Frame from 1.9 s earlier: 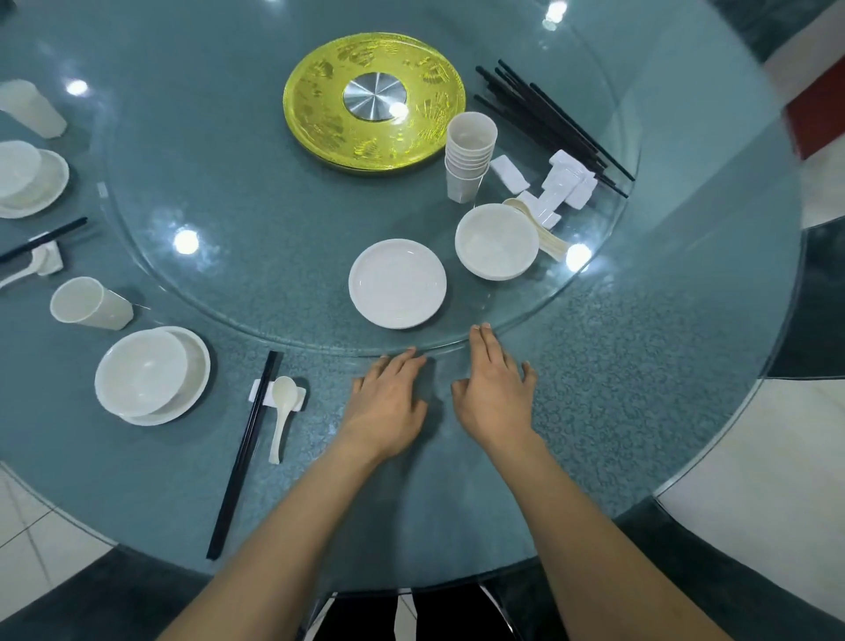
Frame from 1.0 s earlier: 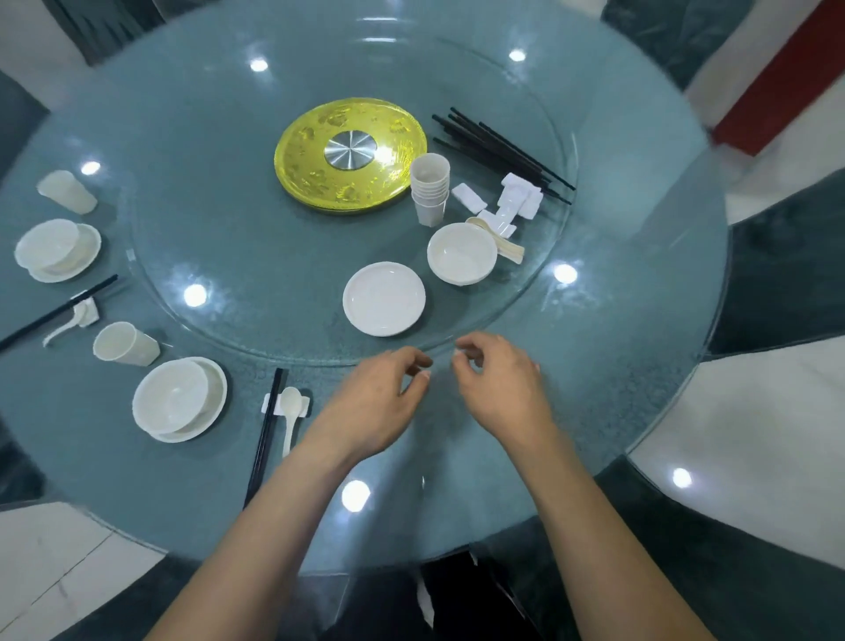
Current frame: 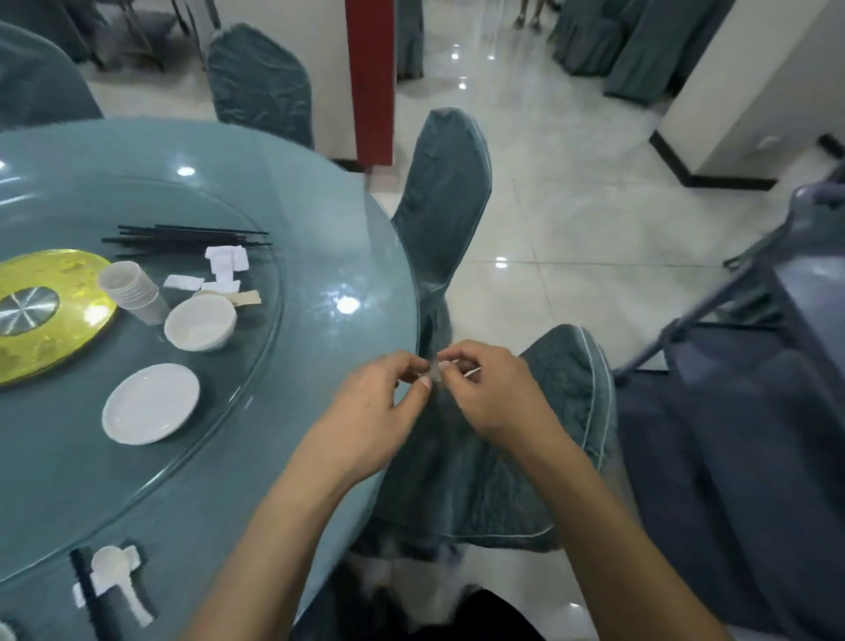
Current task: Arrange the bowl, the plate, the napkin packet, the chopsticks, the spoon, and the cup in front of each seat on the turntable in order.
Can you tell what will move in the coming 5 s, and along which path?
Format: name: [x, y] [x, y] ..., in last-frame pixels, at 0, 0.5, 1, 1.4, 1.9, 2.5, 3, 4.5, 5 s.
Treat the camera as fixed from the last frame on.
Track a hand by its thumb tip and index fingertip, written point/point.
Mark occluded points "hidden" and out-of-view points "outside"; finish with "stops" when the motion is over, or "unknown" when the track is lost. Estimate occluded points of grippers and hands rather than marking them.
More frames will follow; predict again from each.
left hand: [430, 373]/[434, 364] [597, 386]/[590, 375] [732, 388]/[723, 384] [691, 337]/[678, 333] [586, 292]/[568, 289] [554, 221]/[541, 225] [554, 174]/[541, 179] [393, 170]/[382, 181] [348, 183]/[337, 195]
right hand: [449, 363]/[441, 360] [613, 372]/[599, 366] [743, 371]/[724, 370] [694, 326]/[682, 329] [579, 269]/[567, 273] [540, 207]/[532, 212] [539, 164]/[533, 170] [369, 155]/[367, 164] [329, 175]/[328, 183]

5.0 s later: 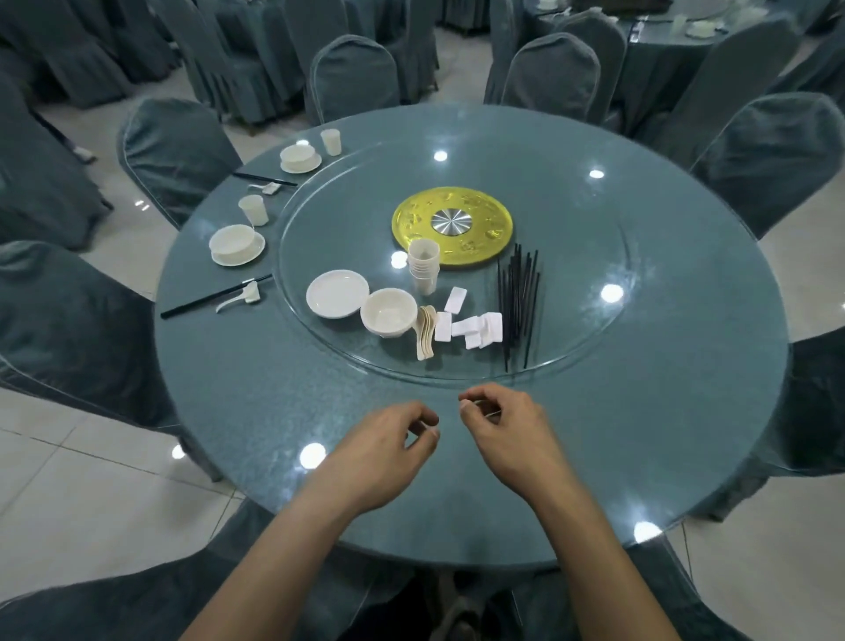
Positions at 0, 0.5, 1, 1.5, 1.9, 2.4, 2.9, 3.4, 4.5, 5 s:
white bowl: [389, 312] [389, 312] [389, 312] [389, 312] [389, 312] [390, 311] [391, 313] [392, 312] [391, 310] [379, 285]
left hand: [435, 420]/[437, 410] [385, 343]/[388, 341] [361, 331]/[370, 333] [346, 321]/[352, 330] [335, 315]/[336, 323] [325, 309]/[328, 325] [326, 309]/[323, 322] [319, 308]/[317, 326] [315, 310]/[316, 315] [310, 306]/[313, 310]
right hand: [463, 397]/[459, 398] [423, 334]/[419, 337] [408, 327]/[405, 332] [407, 311]/[408, 318] [410, 308]/[418, 313] [411, 314]/[419, 319] [413, 315]/[421, 319] [416, 310]/[425, 312] [413, 299]/[419, 309] [400, 277]/[404, 288]

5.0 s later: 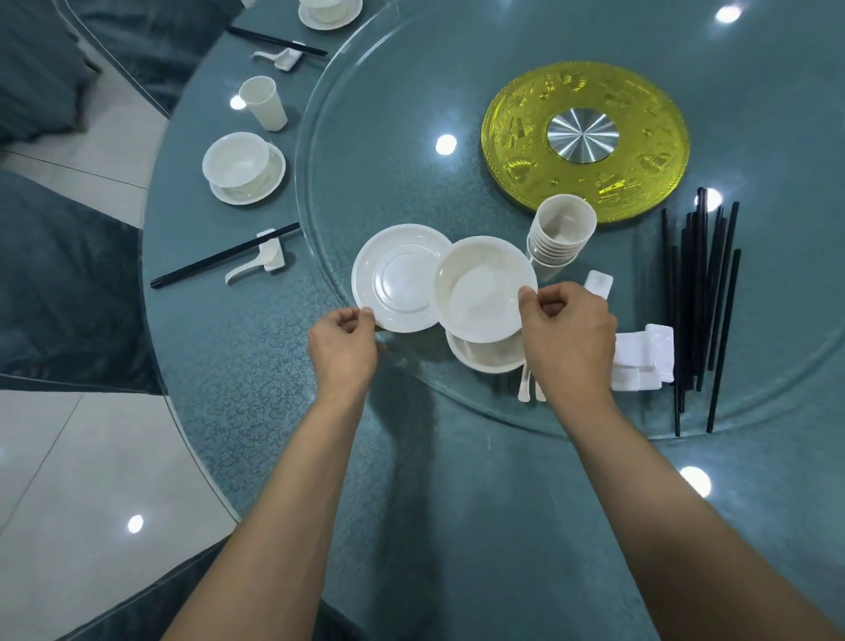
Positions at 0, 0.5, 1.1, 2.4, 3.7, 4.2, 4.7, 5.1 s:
small white plate: [404, 278] [415, 322] [414, 363] [374, 443] [366, 431] stops
white bowl: [485, 289] [438, 315] [414, 351] [365, 439] [356, 429] stops
left hand: [364, 310]/[368, 313] [369, 341]/[374, 343] [355, 375]/[363, 377] [315, 440]/[328, 454] [303, 426]/[303, 426] [373, 420]/[378, 423] [497, 423]/[491, 432] [552, 406]/[548, 415]
right hand: [528, 284]/[530, 299] [481, 299]/[485, 318] [486, 321]/[472, 321] [416, 440]/[403, 427] [418, 424]/[416, 402] [474, 431]/[468, 412] [564, 438]/[559, 423] [600, 401]/[596, 397]

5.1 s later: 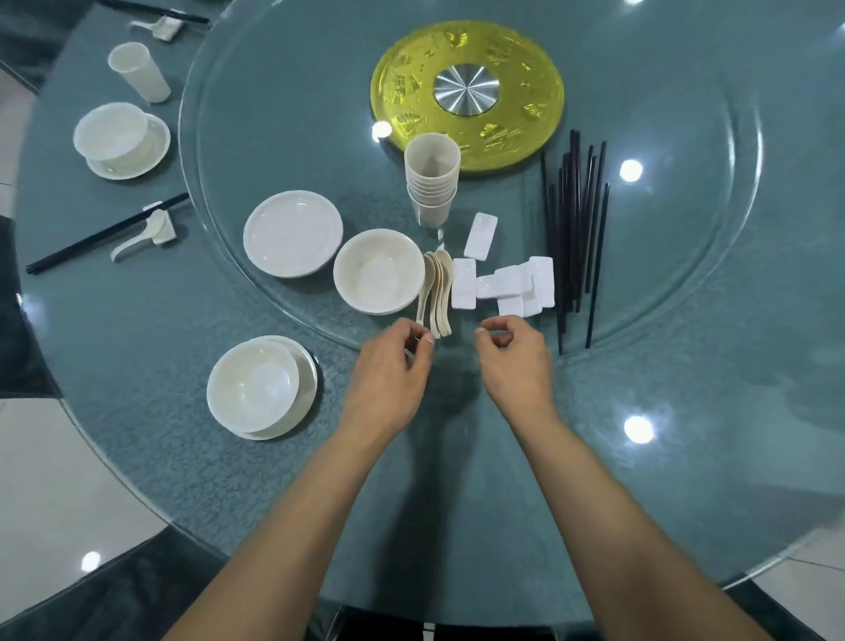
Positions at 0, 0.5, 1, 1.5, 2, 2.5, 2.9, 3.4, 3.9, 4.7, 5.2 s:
white napkin packet: [463, 283] [464, 281] [462, 282] [466, 301] [432, 327] [432, 369] [408, 391] [382, 414] [374, 413] stops
left hand: [430, 331]/[430, 342] [425, 316]/[428, 326] [423, 317]/[427, 325] [439, 319]/[441, 311] [436, 355]/[424, 325] [405, 376]/[418, 368] [378, 391]/[383, 380] [348, 421]/[353, 398] [344, 417]/[345, 394] [402, 381]/[411, 365] [498, 365]/[511, 357]
right hand: [483, 327]/[482, 326] [473, 294]/[476, 313] [476, 304]/[465, 317] [483, 320]/[479, 338] [442, 355]/[448, 365] [440, 356]/[443, 366] [431, 381]/[432, 384] [411, 415]/[400, 429] [394, 416]/[395, 415] [456, 382]/[451, 382] [555, 355]/[551, 357]

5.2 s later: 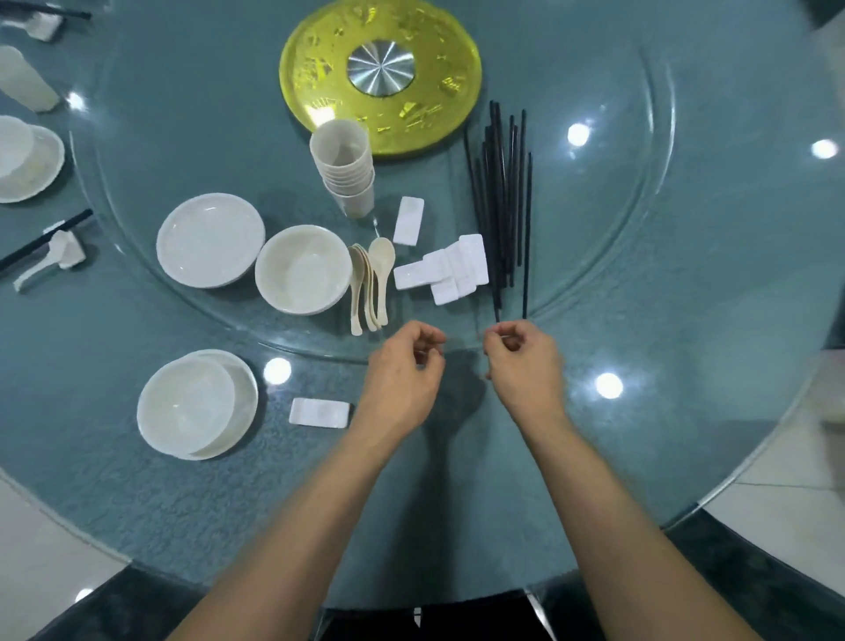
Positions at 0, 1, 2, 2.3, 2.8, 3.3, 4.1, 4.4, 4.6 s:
pair of black chopsticks: [524, 227] [526, 218] [519, 220] [518, 227] [473, 285] [415, 311] [391, 341] [376, 356] [367, 371]
left hand: [431, 351]/[443, 341] [455, 297]/[470, 291] [445, 300]/[458, 295] [440, 303]/[453, 297] [446, 299]/[455, 294] [410, 302]/[416, 294] [391, 358]/[398, 343] [384, 376]/[393, 362] [376, 395]/[386, 384]
right hand: [487, 333]/[483, 336] [524, 248]/[530, 255] [517, 260]/[521, 279] [517, 271]/[519, 291] [474, 328]/[478, 332] [435, 381]/[442, 381] [409, 394]/[406, 389] [393, 409]/[392, 405] [393, 384]/[395, 394]

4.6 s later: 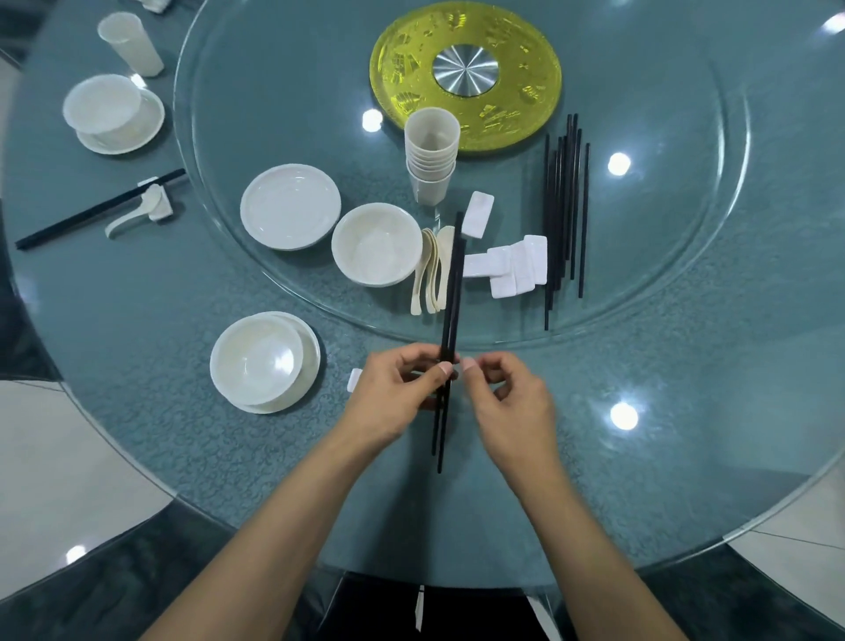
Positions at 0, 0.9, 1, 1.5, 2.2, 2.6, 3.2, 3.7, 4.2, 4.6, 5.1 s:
pair of black chopsticks: [449, 341] [431, 417] [420, 427] [407, 426] [417, 433] [419, 423] [381, 440] [353, 433] [346, 430] stops
left hand: [446, 369]/[456, 360] [424, 442]/[432, 430] [416, 441]/[424, 431] [394, 440]/[407, 433] [393, 426]/[405, 408] [381, 413]/[387, 431] [369, 432]/[383, 434] [346, 429]/[356, 415] [340, 428]/[349, 411] [341, 409]/[351, 394] [385, 367]/[396, 352]
right hand: [466, 360]/[467, 369] [480, 296]/[481, 290] [474, 311]/[476, 296] [420, 409]/[415, 407] [423, 430]/[415, 427] [423, 425]/[416, 426] [383, 429]/[385, 428] [361, 431]/[361, 428] [352, 436]/[353, 426] [373, 417]/[371, 413] [422, 361]/[417, 356]

